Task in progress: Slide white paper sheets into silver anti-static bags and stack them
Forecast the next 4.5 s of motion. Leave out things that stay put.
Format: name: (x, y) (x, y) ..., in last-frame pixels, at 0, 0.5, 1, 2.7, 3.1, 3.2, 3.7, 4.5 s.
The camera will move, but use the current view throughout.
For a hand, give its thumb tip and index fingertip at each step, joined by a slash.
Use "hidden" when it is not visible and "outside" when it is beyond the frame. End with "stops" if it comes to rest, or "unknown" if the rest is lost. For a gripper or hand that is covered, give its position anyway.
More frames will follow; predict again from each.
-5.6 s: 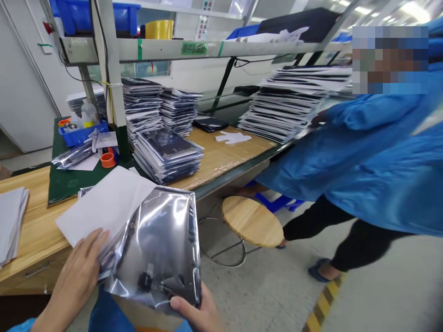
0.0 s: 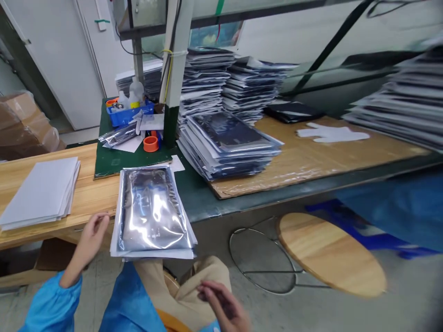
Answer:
silver anti-static bag: (151, 210) (149, 204) (152, 205) hidden (187, 260) (184, 248) (177, 233) (173, 301)
white paper sleeve: hidden hidden hidden (139, 189) (139, 192) (138, 192) (132, 197) (126, 241)
left hand: (105, 219)/(106, 217) (123, 203)/(119, 207) (122, 201)/(117, 194) (150, 205)/(146, 210) (135, 224)/(155, 202) (131, 229)/(147, 207) (120, 243)/(121, 249) (105, 267)/(105, 259)

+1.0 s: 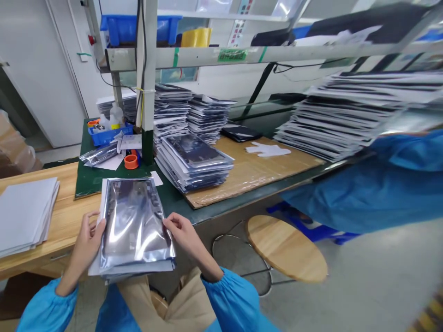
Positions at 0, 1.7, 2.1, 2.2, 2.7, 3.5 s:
silver anti-static bag: (135, 222) hidden (171, 275) (167, 263) (160, 248) (160, 324)
white paper sleeve: hidden (122, 208) (122, 210) (121, 210) (115, 216) (110, 263)
left hand: (105, 220)/(101, 214) (132, 222)/(129, 227) (119, 243)/(137, 219) (114, 248)/(130, 224) (104, 265)/(105, 271) (87, 296)/(87, 288)

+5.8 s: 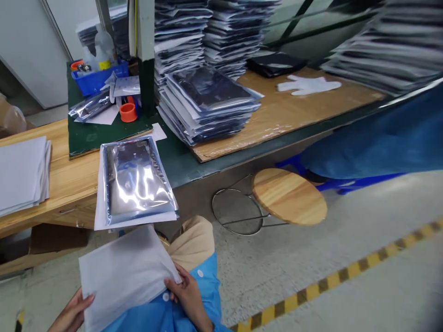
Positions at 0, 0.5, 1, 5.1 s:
white paper sleeve: (128, 275) (74, 239) outside outside
silver anti-static bag: (136, 180) (136, 180) (136, 180) (168, 226)
right hand: (162, 280)/(162, 263) (159, 269)/(160, 263) (170, 258)/(168, 256) (189, 246)/(194, 229)

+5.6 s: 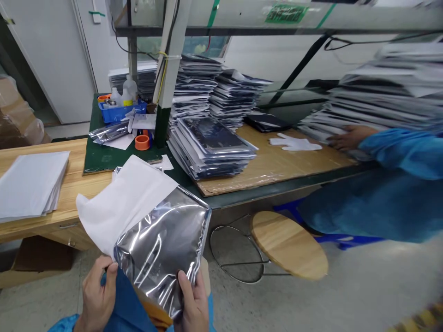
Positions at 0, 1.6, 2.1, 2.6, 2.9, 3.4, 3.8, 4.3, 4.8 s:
silver anti-static bag: (165, 247) hidden hidden (143, 308) (140, 313) (140, 322) (148, 331) (160, 320) hidden
white paper sleeve: (125, 203) (169, 268) (163, 271) (157, 273) (151, 275) (150, 277) (141, 283) (138, 282) (133, 277)
right hand: (181, 270)/(188, 256) (197, 272)/(185, 270) unknown

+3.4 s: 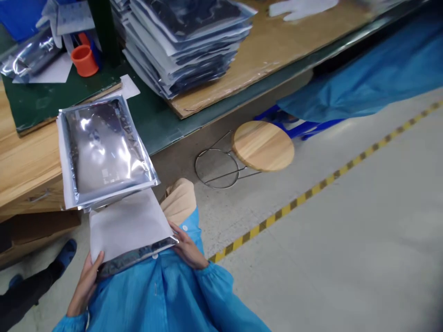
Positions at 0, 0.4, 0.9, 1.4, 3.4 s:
silver anti-static bag: (135, 254) (144, 254) (153, 244) hidden hidden
white paper sleeve: (129, 224) (128, 232) (127, 233) (125, 229) outside
left hand: (105, 250)/(102, 241) (111, 266)/(106, 260) (111, 266)/(107, 262) (94, 260)/(90, 254) unknown
right hand: (168, 236)/(164, 220) (164, 240)/(165, 231) (160, 235)/(162, 235) (160, 235)/(164, 223) (162, 202)/(159, 200)

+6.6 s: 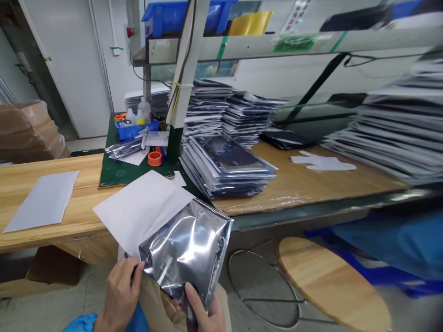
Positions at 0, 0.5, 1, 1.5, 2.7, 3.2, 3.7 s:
silver anti-static bag: (188, 249) (169, 278) (150, 309) outside hidden hidden hidden
white paper sleeve: (140, 208) (137, 228) (111, 253) (147, 294) outside (44, 193) (54, 196)
left hand: (140, 264)/(141, 265) (146, 304)/(152, 310) (81, 282)/(82, 278) (104, 290)/(110, 290) outside (36, 217)/(43, 208) (110, 233)/(108, 229)

